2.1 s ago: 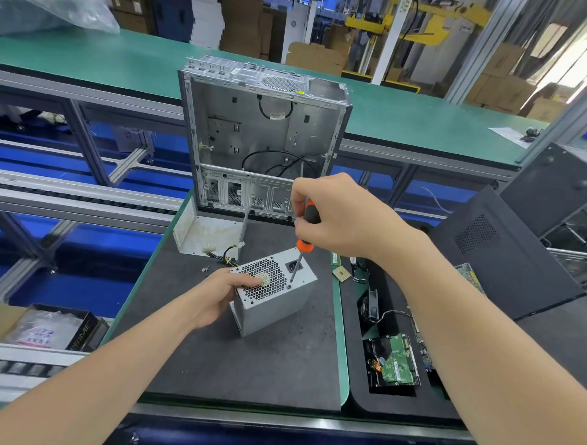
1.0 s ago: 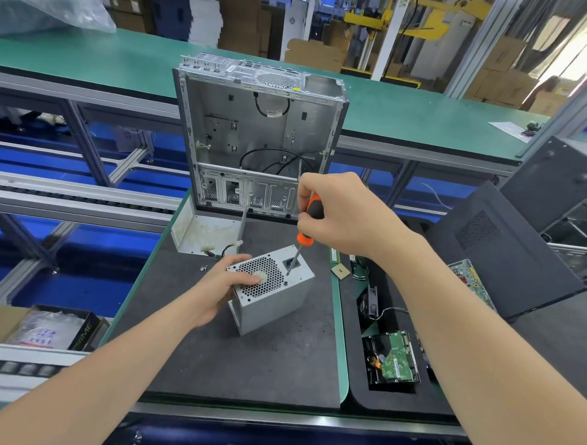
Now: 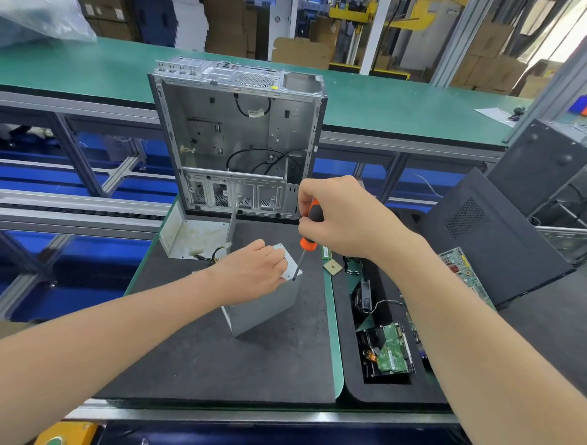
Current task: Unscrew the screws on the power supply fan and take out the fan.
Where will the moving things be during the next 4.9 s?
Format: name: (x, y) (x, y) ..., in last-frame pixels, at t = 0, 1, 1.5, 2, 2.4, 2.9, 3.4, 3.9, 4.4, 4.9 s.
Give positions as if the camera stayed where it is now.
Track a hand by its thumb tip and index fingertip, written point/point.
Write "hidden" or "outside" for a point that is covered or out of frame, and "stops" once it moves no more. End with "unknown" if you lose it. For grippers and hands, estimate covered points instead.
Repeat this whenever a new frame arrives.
orange and black screwdriver: (309, 239) (266, 199) (277, 232) (303, 258) (307, 320) (297, 293) (290, 298) (287, 302) (293, 280) (282, 247)
grey power supply unit with cables: (263, 294) (257, 288) (257, 288) (270, 299) (260, 322) stops
small black cooling fan: hidden hidden hidden hidden (245, 325) (248, 318) (259, 283) (262, 284) (262, 280) (172, 251)
left hand: (281, 272)/(260, 272) (183, 291)/(178, 295) (184, 264)/(197, 279) (247, 308)/(239, 299) (239, 364)/(237, 355) (243, 319)/(232, 309) (254, 264)/(256, 264) (260, 265)/(260, 268) (259, 261)/(260, 269) (150, 235)/(167, 246)
right hand: (306, 219)/(307, 215) (264, 213)/(261, 193) (267, 242)/(276, 235) (286, 287)/(302, 272) (294, 340)/(304, 335) (293, 306)/(289, 298) (279, 310)/(291, 311) (288, 309)/(287, 307) (295, 288)/(297, 288) (273, 252)/(274, 251)

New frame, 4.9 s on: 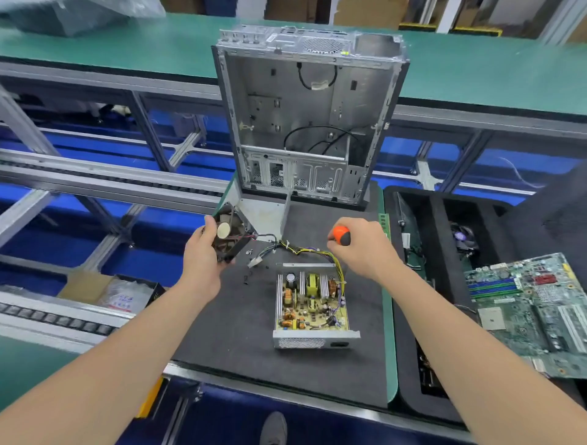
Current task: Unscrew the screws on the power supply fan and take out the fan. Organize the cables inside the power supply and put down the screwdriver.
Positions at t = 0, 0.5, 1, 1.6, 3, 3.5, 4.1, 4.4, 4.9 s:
orange and black screwdriver: (341, 237) (347, 248) (352, 237) (342, 241) (344, 193) (349, 245) (356, 271) stops
small black cooling fan: (230, 232) (208, 270) (225, 261) (185, 236) (262, 213) (257, 217) stops
left hand: (211, 215)/(225, 227) (189, 260)/(202, 275) (213, 269)/(216, 283) (181, 250)/(202, 249) (249, 226)/(244, 216) (260, 238)/(255, 238) (272, 234)/(263, 231) (308, 238)/(311, 234) (296, 351)/(318, 275)
right hand: (331, 242)/(332, 241) (343, 220)/(362, 236) (354, 203)/(369, 227) (356, 208)/(368, 231) (359, 204)/(368, 211) (359, 272)/(366, 269) (325, 254)/(329, 248) (341, 260)/(347, 255) (335, 287)/(347, 277)

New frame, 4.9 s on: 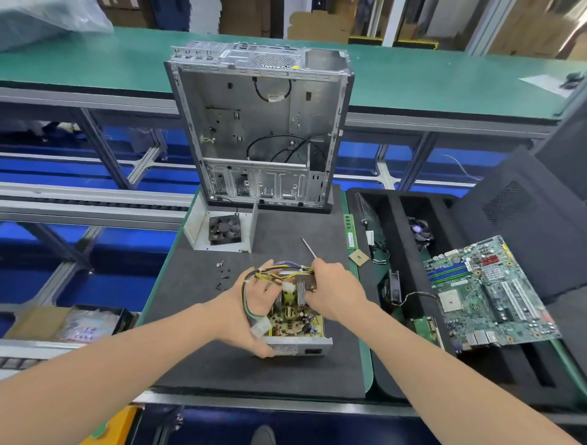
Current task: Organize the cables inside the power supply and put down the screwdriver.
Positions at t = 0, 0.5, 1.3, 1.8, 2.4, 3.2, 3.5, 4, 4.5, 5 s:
grey power supply unit with cables: (293, 319) (293, 319) (293, 319) (293, 319) (293, 319) (289, 309) (291, 305) (292, 295) (295, 297) (292, 289)
left hand: (273, 355)/(289, 278) (276, 353)/(279, 269) (280, 359)/(289, 278) (293, 317)/(297, 308) (294, 322)/(298, 309) (311, 353)/(299, 342) (312, 337)/(295, 328) (306, 302)/(304, 294) (315, 304)/(308, 297) (309, 293)/(309, 282)
right hand: (306, 288)/(316, 277) (295, 299)/(305, 276) (292, 295)/(315, 270) (321, 282)/(324, 267) (309, 334)/(317, 337) (313, 336)/(316, 340) (330, 319)/(323, 322) (336, 312)/(334, 303) (338, 311)/(337, 303) (323, 291)/(334, 285)

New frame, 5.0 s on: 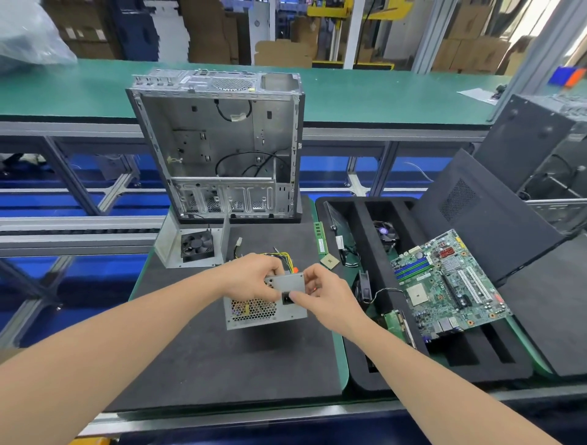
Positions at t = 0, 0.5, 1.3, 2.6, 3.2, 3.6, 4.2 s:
grey power supply unit with cables: (264, 295) (265, 298) (270, 305) (269, 320) stops
left hand: (279, 296)/(277, 286) (281, 296)/(278, 285) (283, 312)/(280, 297) (245, 308)/(229, 292) (238, 319)/(227, 294) (239, 317)/(227, 287) (239, 308)/(231, 285)
right hand: (291, 293)/(301, 285) (294, 288)/(290, 284) (316, 304)/(297, 298) (292, 301)/(291, 289) (290, 293)/(299, 284) (294, 297)/(308, 286) (293, 293)/(299, 288)

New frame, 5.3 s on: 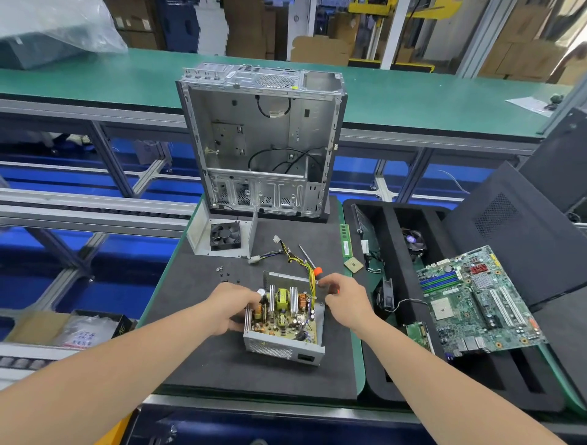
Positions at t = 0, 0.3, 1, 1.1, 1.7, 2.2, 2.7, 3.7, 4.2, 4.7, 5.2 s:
orange and black screwdriver: (317, 272) (326, 270) (334, 254) (319, 256) (327, 258) (361, 232) (336, 225) (321, 260) (241, 349) outside outside
grey power supply unit with cables: (286, 320) (285, 321) (286, 321) (286, 320) (296, 316) (308, 264) (292, 247) (289, 242) stops
left hand: (254, 309)/(253, 303) (252, 310)/(251, 304) (273, 312)/(254, 292) (279, 329)/(257, 288) (266, 327)/(268, 326) (275, 234)/(281, 242) (268, 220)/(269, 221) (297, 264)/(301, 263) (234, 382)/(225, 368) outside outside
right hand: (336, 297)/(317, 285) (331, 285)/(335, 282) (322, 275)/(330, 276) (303, 277)/(319, 277) (325, 284)/(324, 277) (343, 255)/(346, 250) (314, 242)/(321, 239) (310, 262)/(306, 271) (225, 359)/(237, 351) outside outside

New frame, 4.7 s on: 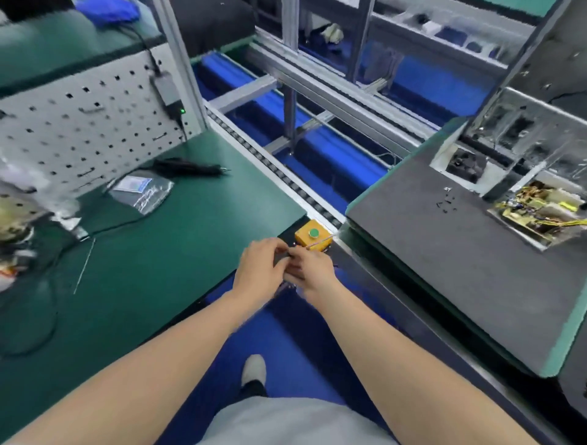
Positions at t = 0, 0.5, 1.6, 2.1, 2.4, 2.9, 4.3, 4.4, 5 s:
orange and black screwdriver: (299, 251) (211, 244) (204, 240) (204, 240) (204, 240) (204, 240) hidden hidden hidden
left hand: (286, 258)/(287, 250) (196, 250)/(197, 245) (314, 228)/(305, 226) (313, 231)/(304, 226) (306, 229)/(310, 225) (322, 225)/(327, 221) (464, 284)/(476, 283) (476, 290)/(488, 289) (501, 273)/(513, 273)
right hand: (289, 252)/(286, 255) (201, 248)/(203, 254) (315, 232)/(317, 242) (317, 234)/(318, 242) (321, 238)/(320, 238) (333, 227)/(330, 222) (513, 301)/(507, 290) (530, 310)/(523, 297) (558, 299)/(553, 288)

